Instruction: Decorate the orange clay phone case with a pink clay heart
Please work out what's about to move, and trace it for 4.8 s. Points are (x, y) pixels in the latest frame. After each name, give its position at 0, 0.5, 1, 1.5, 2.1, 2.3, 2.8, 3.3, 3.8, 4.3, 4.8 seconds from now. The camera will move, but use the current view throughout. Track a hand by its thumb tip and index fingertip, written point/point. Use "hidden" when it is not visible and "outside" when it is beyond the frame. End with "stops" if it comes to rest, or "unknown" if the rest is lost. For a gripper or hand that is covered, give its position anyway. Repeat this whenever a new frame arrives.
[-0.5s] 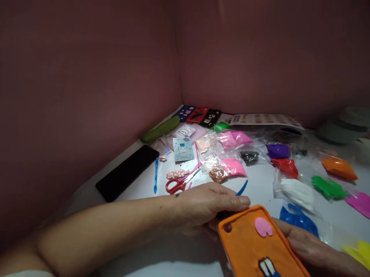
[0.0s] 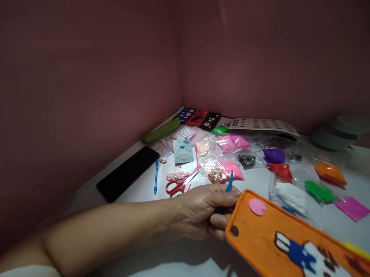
orange clay phone case: (295, 245) (313, 223) (315, 210) (295, 214) (286, 216) (285, 216) (283, 215) stops
blue clay sculpting knife: (227, 194) (219, 187) (225, 196) (226, 183) (229, 209) (228, 211) (228, 214) (228, 215) (228, 215) (227, 222) (227, 220)
pink clay heart: (257, 206) (245, 186) (264, 203) (259, 228) (259, 238) stops
left hand: (247, 198)/(234, 208) (241, 181)/(240, 193) (242, 189)/(243, 208) (241, 179)/(237, 199) (250, 227)/(256, 234) (246, 225)/(256, 233) (245, 231)/(256, 237) (245, 231)/(255, 238) (243, 228)/(256, 238) (238, 230)/(255, 240) (242, 231)/(257, 241)

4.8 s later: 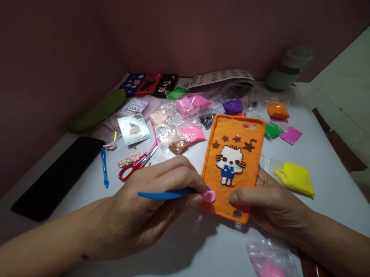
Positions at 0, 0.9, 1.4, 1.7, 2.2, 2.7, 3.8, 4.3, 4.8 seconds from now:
blue clay sculpting knife: (173, 194) (171, 188) (173, 188) (175, 190) (175, 193) (173, 191) (177, 204) (173, 203) (172, 178)
left hand: (191, 198)/(206, 202) (189, 189)/(202, 195) (190, 193)/(202, 199) (192, 192)/(206, 196) (190, 193)/(206, 197) (188, 194)/(204, 200) (190, 196)/(205, 201) (189, 198)/(206, 201) (188, 186)/(201, 194)
right hand: (231, 202)/(210, 172) (232, 203)/(212, 170) (228, 199)/(210, 167) (230, 202)/(211, 165) (230, 203)/(210, 164) (229, 201)/(208, 164) (224, 199)/(209, 169) (226, 200)/(210, 168) (230, 200)/(213, 165)

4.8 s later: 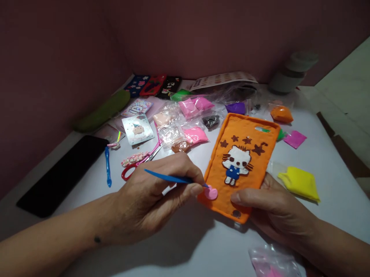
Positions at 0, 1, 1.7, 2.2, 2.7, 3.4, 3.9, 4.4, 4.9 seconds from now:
blue clay sculpting knife: (176, 178) (169, 150) (190, 177) (188, 178) (190, 175) (184, 158) (162, 154) (178, 195) (179, 199)
left hand: (191, 187)/(205, 195) (183, 160)/(188, 175) (214, 191)/(205, 188) (213, 189)/(202, 190) (219, 188)/(205, 189) (201, 163)/(201, 171) (178, 138)/(189, 163) (194, 194)/(209, 199) (194, 195)/(212, 201)
right hand: (233, 202)/(216, 166) (230, 193)/(221, 167) (228, 204)/(213, 173) (231, 202)/(217, 173) (232, 196)/(215, 162) (232, 195)/(217, 160) (235, 198)/(219, 166) (239, 206)/(217, 164) (238, 203)/(216, 161)

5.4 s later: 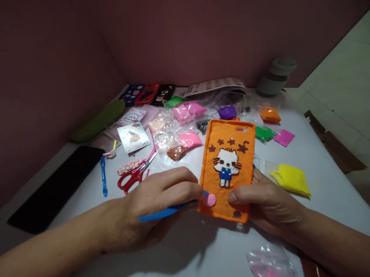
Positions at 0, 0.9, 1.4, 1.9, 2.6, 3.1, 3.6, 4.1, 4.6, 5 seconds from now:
orange clay phone case: (227, 168) (229, 166) (230, 165) (230, 165) (232, 164) (232, 164) (234, 162) stops
blue clay sculpting knife: (173, 209) (173, 205) (171, 204) (172, 203) (171, 205) (167, 210) (173, 212) (176, 213) stops
pink clay heart: (210, 199) (208, 194) (209, 193) (208, 191) (209, 189) (208, 188) stops
left hand: (186, 203)/(208, 202) (190, 196)/(202, 196) (191, 195)/(201, 197) (192, 194)/(203, 194) (189, 195)/(202, 195) (188, 197)/(206, 195) (195, 204)/(207, 196) (196, 205)/(208, 200) stops
right hand: (232, 204)/(207, 164) (229, 199)/(209, 167) (227, 198)/(210, 165) (224, 197)/(205, 164) (225, 193)/(213, 162) (225, 193)/(213, 164) (221, 192)/(209, 169) (222, 193)/(209, 172) (222, 192)/(209, 172) (221, 193)/(208, 175)

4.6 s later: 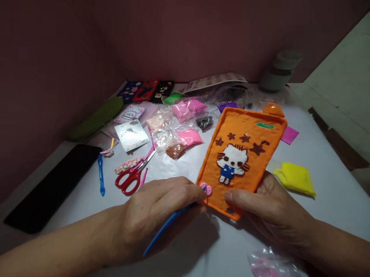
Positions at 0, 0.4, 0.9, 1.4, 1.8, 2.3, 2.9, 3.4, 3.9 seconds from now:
blue clay sculpting knife: (174, 217) (175, 217) (168, 217) (168, 213) (172, 211) (173, 213) (168, 217) (168, 225) (171, 224)
left hand: (195, 208)/(207, 200) (196, 206)/(208, 201) (195, 210)/(208, 207) (190, 202)/(207, 203) (193, 206)/(204, 207) (197, 210)/(202, 206) (191, 202)/(204, 203) (191, 205)/(209, 201) (191, 206)/(212, 204)
right hand: (222, 193)/(209, 171) (222, 193)/(208, 174) (225, 194)/(212, 166) (225, 195)/(213, 164) (222, 196)/(210, 168) (223, 196)/(210, 167) (223, 193)/(212, 165) (224, 192)/(212, 168) (224, 194)/(213, 171)

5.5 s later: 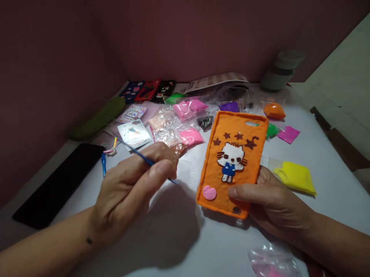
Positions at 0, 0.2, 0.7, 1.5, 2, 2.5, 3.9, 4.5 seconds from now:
orange clay phone case: (232, 162) (229, 164) (212, 164) (180, 138) (180, 143) (182, 146) (194, 202) (232, 169)
blue clay sculpting knife: hidden (171, 152) (170, 158) (134, 149) (147, 156) (152, 159) (145, 173) (149, 146)
pink clay heart: (209, 192) (210, 197) (217, 204) (206, 177) (218, 187) (221, 182) outside (199, 209)
right hand: (228, 195)/(213, 169) (230, 198)/(212, 166) (239, 197)/(212, 159) (245, 164)/(216, 147) (211, 201)/(207, 159) (214, 185)/(209, 145) outside/(188, 207) (231, 236)/(208, 172)

